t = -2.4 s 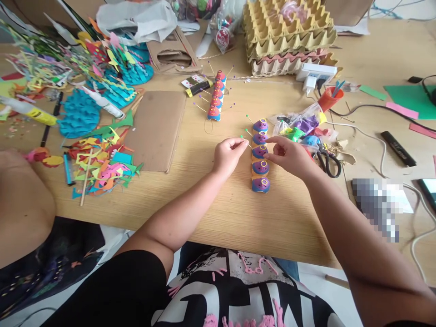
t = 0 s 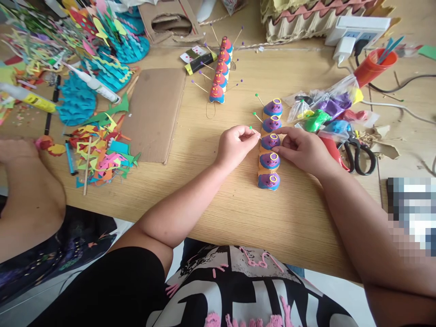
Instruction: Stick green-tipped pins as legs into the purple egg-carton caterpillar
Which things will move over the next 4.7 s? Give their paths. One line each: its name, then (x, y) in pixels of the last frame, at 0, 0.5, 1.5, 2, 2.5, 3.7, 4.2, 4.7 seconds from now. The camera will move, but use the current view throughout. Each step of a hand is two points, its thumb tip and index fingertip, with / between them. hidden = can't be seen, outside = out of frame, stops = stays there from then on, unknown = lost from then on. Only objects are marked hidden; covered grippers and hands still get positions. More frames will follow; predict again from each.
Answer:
green-tipped toothpick pin: (257, 134) (256, 133) (258, 135) (257, 137) (256, 136) (247, 120) stops
left hand: (259, 134)/(257, 138) (259, 133)/(257, 137) (259, 135)/(259, 140) (258, 137)/(259, 139) (254, 134)/(256, 129) (273, 149)/(284, 146) (288, 180)/(300, 184) (287, 178)/(297, 183)
right hand: (271, 148)/(269, 135) (270, 148)/(270, 135) (270, 148)/(271, 138) (271, 149)/(270, 136) (273, 147)/(270, 133) (266, 133)/(263, 124) (306, 89)/(308, 79) (289, 89)/(291, 89)

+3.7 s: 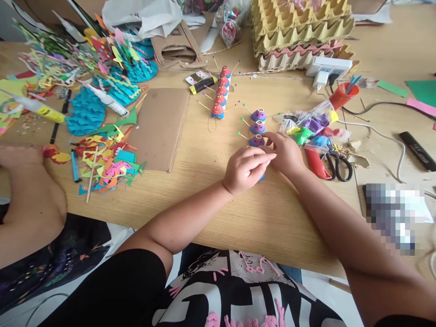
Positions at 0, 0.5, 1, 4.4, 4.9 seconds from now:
left hand: (267, 159)/(276, 156) (280, 185)/(290, 188) (279, 183)/(287, 187) (285, 206)/(287, 209) (286, 207)/(287, 208)
right hand: (261, 145)/(258, 137) (292, 110)/(293, 103) (278, 109)/(280, 109) (341, 89)/(354, 87) (368, 75)/(375, 68)

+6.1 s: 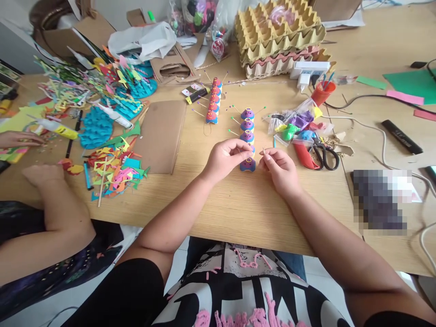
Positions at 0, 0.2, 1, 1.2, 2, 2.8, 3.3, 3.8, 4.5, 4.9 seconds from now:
green-tipped toothpick pin: (263, 154) (257, 156) (254, 161) (255, 159) (255, 163) stops
left hand: (256, 153)/(251, 152) (254, 155)/(251, 155) (254, 156)/(251, 159) (251, 152)/(249, 155) (255, 157)/(252, 159) stops
right hand: (263, 154)/(260, 155) (260, 158)/(258, 160) (254, 163)/(253, 168) (258, 160)/(258, 164) (254, 165)/(255, 169) (254, 165)/(254, 175) stops

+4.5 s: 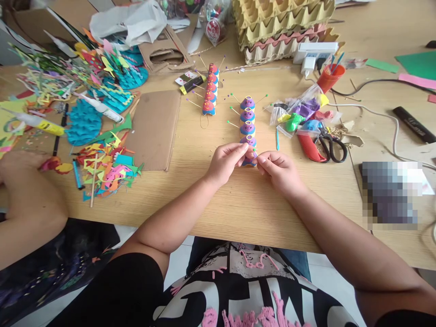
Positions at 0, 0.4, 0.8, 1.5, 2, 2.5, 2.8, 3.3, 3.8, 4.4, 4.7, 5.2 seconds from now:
green-tipped toothpick pin: (256, 155) (255, 156) (256, 156) (257, 158) (257, 158) (256, 157) (257, 160) (280, 139) (272, 131) (264, 122) stops
left hand: (250, 142)/(254, 151) (255, 149)/(255, 153) (257, 148)/(256, 153) (257, 150)/(256, 148) (257, 151)/(255, 153) (256, 150)/(254, 155) (256, 152)/(255, 155) (229, 134)/(224, 122) (236, 130)/(248, 117) (239, 127)/(252, 122) (241, 128)/(251, 125) (242, 128)/(250, 127)
right hand: (258, 155)/(258, 167) (256, 158)/(255, 168) (256, 157)/(256, 168) (258, 155)/(256, 166) (257, 156)/(256, 167) (255, 159)/(256, 169) (252, 165)/(256, 165) (278, 132)/(283, 141) unknown

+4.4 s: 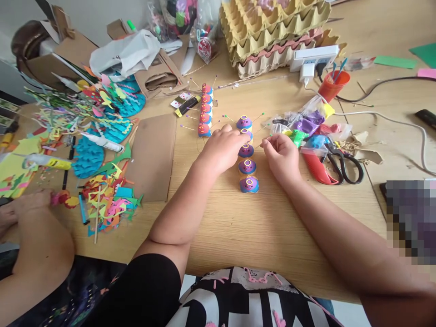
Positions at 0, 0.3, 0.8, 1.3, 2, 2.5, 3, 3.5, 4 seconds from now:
left hand: (236, 150)/(249, 143) (237, 150)/(248, 146) (239, 150)/(248, 148) stops

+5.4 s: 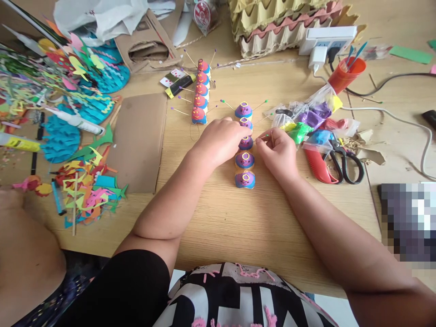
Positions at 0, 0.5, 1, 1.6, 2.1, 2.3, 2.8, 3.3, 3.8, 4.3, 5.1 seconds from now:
small bag of green clay: (300, 133) (300, 133) (300, 133) (300, 133) (300, 133) (300, 133) (297, 137) (263, 187) (260, 202) (256, 210) (257, 206)
right hand: (259, 142)/(260, 143) (259, 139)/(261, 142) (271, 136)/(269, 132) (279, 138)/(266, 133) (251, 192)/(252, 188) (282, 165)/(281, 157) (283, 127)/(306, 129) (264, 193)/(268, 191) (266, 204)/(269, 208) (248, 218)/(264, 212) (257, 205)/(264, 213)

